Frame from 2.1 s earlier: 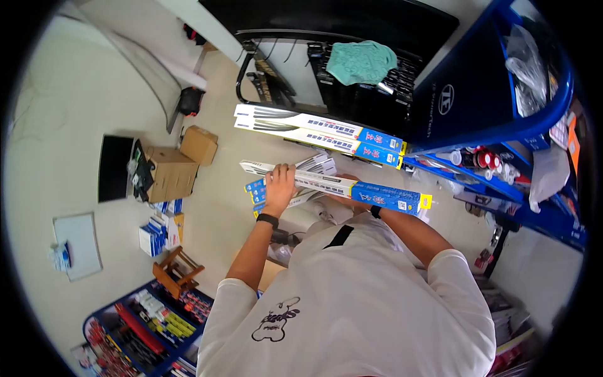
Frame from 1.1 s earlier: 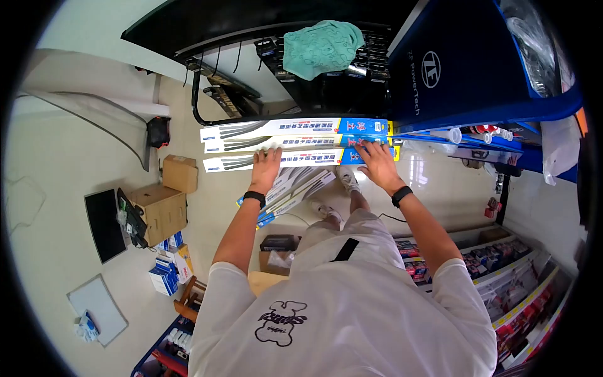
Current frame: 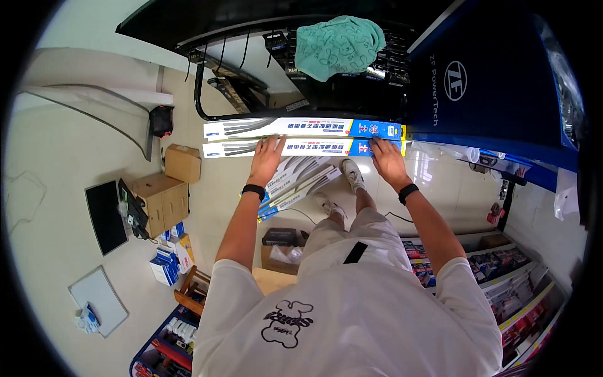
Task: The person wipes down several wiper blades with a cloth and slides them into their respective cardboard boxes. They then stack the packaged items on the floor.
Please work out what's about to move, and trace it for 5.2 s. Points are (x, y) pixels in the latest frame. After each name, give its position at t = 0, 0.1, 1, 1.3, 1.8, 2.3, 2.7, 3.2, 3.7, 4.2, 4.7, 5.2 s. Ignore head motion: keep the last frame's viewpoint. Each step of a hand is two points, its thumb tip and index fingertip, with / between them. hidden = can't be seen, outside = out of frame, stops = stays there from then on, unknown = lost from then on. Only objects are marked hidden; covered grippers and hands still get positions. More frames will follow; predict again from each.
white, blue and yellow wiper blade box: (305, 148) (306, 148) (302, 143) (293, 140) stops
left hand: (275, 152)/(283, 134) (275, 151)/(283, 133) (273, 147)/(276, 132) (281, 161)/(281, 150) (297, 201)/(295, 193) (304, 208)/(302, 201) (308, 210)/(303, 206) (308, 209)/(303, 206) (314, 206)/(310, 204) (315, 208)/(313, 207) (315, 212)/(314, 212) (311, 220)/(309, 216)
right hand: (375, 154)/(372, 140) (375, 154)/(372, 141) (374, 157)/(371, 142) (353, 170)/(349, 163) (343, 187)/(338, 185) (345, 187)/(341, 186) (339, 181)/(337, 181) (334, 178)/(332, 179) (331, 177)/(326, 176) (330, 176)/(325, 172) (336, 178)/(329, 172) (356, 179)/(351, 172)

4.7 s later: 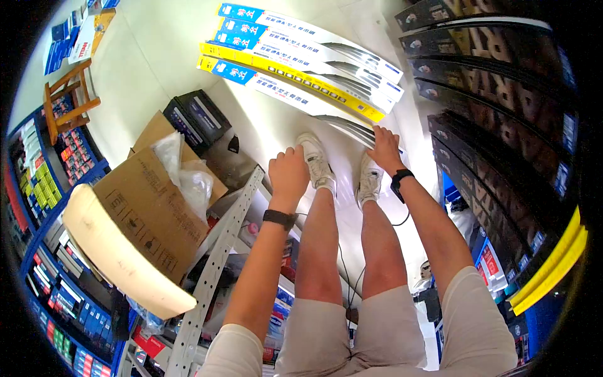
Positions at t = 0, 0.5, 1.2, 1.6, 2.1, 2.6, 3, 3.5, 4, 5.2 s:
white, blue and yellow wiper blade box: (300, 100) (319, 123) (315, 215) (327, 237) (394, 277) (499, 284) (373, 143) (364, 170) (363, 190) (435, 285)
left hand: (299, 158)/(298, 153) (297, 187)/(301, 175) (251, 271)/(307, 247) (220, 302)/(264, 280) (259, 370)/outside outside outside outside outside unknown
right hand: (370, 146)/(373, 127) (408, 200)/(414, 184) (426, 310)/(436, 285) (446, 339)/(458, 318) (509, 341)/(527, 322) unknown

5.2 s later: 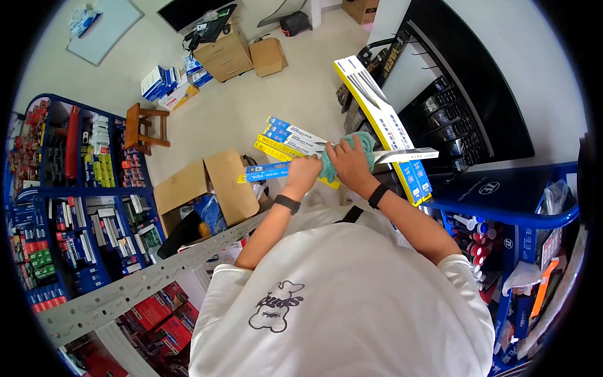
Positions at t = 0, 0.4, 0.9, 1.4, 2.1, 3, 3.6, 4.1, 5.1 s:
white, blue and yellow wiper blade box: (334, 162) (341, 153) (339, 157) (335, 157) (337, 161) (332, 160) (331, 168) (325, 162) (335, 149)
green cloth: (349, 155) (365, 145) (420, 154) (450, 159) (360, 152) (430, 163) (439, 169) (433, 167) (390, 156)
left hand: (312, 163)/(312, 162) (327, 154)/(330, 148) (309, 161)/(321, 148) (297, 162)/(312, 146) (315, 161)/(323, 152) (292, 162)/(304, 148) (298, 174)/(297, 154) (298, 171)/(293, 152) (311, 162)/(303, 149)
right hand: (337, 163)/(330, 142) (355, 148)/(353, 142) (414, 158)/(411, 148) (445, 163)/(442, 147) (352, 161)/(343, 147) (424, 163)/(420, 154) (434, 170)/(431, 157) (428, 168)/(425, 153) (390, 164)/(379, 147)

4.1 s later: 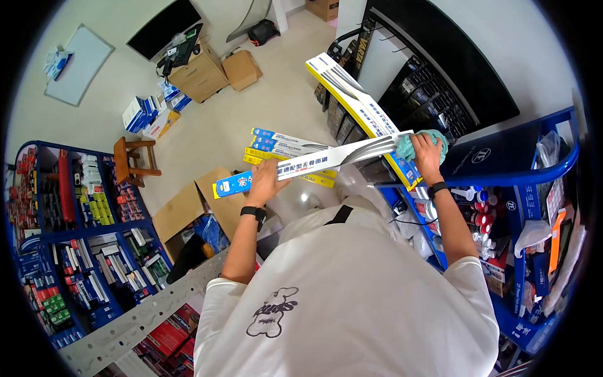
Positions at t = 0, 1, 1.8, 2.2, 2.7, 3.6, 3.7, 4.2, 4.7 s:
white, blue and yellow wiper blade box: (313, 162) (320, 147) (322, 148) (311, 151) (306, 152) (333, 136) (334, 138) (315, 146) (309, 144)
green cloth: (421, 146) (377, 142) (335, 139) (397, 129) (411, 125) (346, 128) (347, 129) (389, 130) (369, 125)
left hand: (289, 176)/(280, 158) (299, 164)/(289, 153) (297, 156)/(298, 153) (277, 161)/(279, 151) (278, 161)/(277, 151) (305, 140)/(306, 138) (308, 142)/(309, 138) (282, 154)/(284, 143) (276, 157)/(279, 143)
right hand: (417, 148)/(410, 134) (377, 151)/(364, 137) (327, 143)/(321, 137) (392, 131)/(387, 123) (406, 131)/(400, 119) (336, 135)/(327, 124) (338, 137)/(331, 127) (383, 132)/(378, 126) (365, 131)/(358, 125)

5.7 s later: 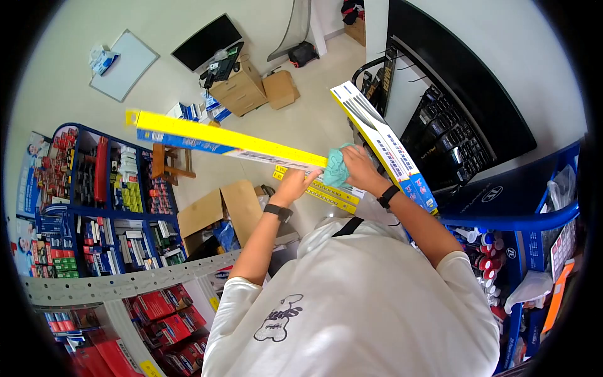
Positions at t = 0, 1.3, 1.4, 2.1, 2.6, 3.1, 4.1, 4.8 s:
white, blue and yellow wiper blade box: (259, 151) (322, 171) (318, 172) (322, 168) (322, 171) (314, 168) (319, 172) (319, 171)
green cloth: (339, 165) (326, 170) (324, 169) (351, 156) (398, 154) (418, 154) (386, 162) (370, 160)
left hand: (320, 172)/(315, 158) (298, 178)/(297, 173) (297, 179)/(296, 174) (313, 174)/(311, 164) (304, 177)/(306, 166) (294, 176)/(296, 160) (301, 180)/(301, 161) (312, 176)/(308, 165)
right hand: (340, 171)/(338, 153) (327, 185)/(307, 169) (322, 190)/(303, 167) (340, 159)/(337, 156) (392, 157)/(388, 151) (413, 158)/(409, 150) (383, 170)/(377, 166) (368, 169)/(360, 163)

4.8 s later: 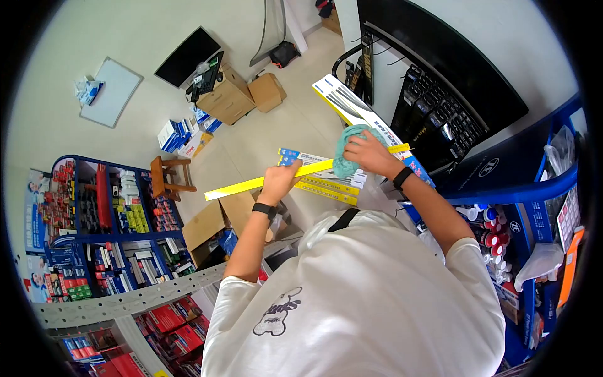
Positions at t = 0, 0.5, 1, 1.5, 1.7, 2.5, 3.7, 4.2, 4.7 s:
white, blue and yellow wiper blade box: (308, 169) (317, 164) (302, 168) (299, 169) (298, 166) (300, 165) (254, 161) (323, 107) (304, 144)
green cloth: (356, 150) (342, 148) (405, 139) (415, 147) (418, 145) (341, 148) (328, 142) (335, 152) (327, 142)
left hand: (301, 174)/(296, 164) (307, 165)/(306, 160) (290, 174)/(290, 163) (279, 175)/(278, 165) (274, 174)/(273, 164) (286, 170)/(287, 160) (301, 160)/(296, 147) (298, 153)/(289, 143) (295, 155)/(288, 149)
right hand: (356, 159)/(347, 155) (332, 153)/(327, 149) (396, 142)/(392, 138) (408, 153)/(403, 139) (412, 153)/(407, 137) (339, 158)/(324, 139) (324, 157)/(318, 139) (330, 159)/(326, 151) (335, 148)/(321, 141)

